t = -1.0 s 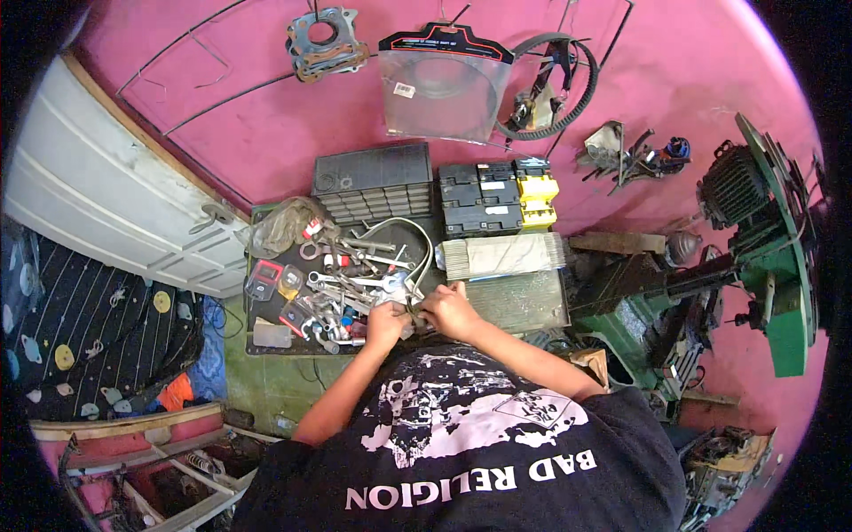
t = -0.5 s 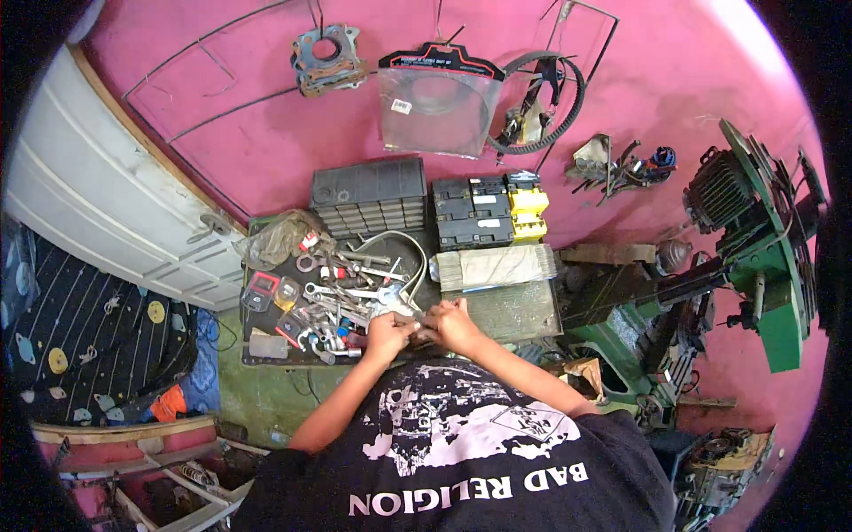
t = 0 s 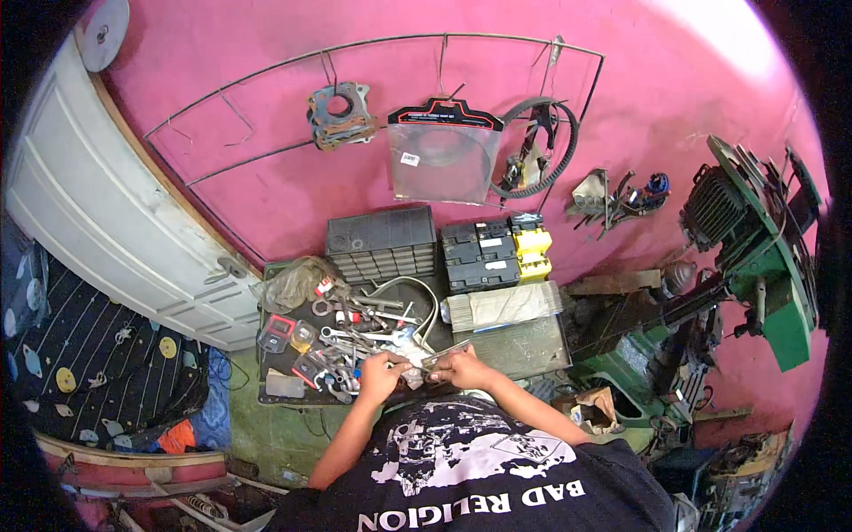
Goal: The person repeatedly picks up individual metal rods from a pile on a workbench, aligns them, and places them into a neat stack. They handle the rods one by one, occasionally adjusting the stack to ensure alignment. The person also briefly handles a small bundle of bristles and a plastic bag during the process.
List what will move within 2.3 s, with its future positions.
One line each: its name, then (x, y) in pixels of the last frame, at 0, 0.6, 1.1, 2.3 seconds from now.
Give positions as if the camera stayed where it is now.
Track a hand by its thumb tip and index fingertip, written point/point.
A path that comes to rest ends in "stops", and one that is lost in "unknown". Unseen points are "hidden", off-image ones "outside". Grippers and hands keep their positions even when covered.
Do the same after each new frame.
left hand: (410, 365)/(406, 362) (390, 369)/(387, 365) (387, 381)/(383, 376) (367, 368)/(362, 367)
right hand: (433, 378)/(437, 374) (410, 382)/(415, 379) (402, 390)/(407, 386) (441, 349)/(440, 349)

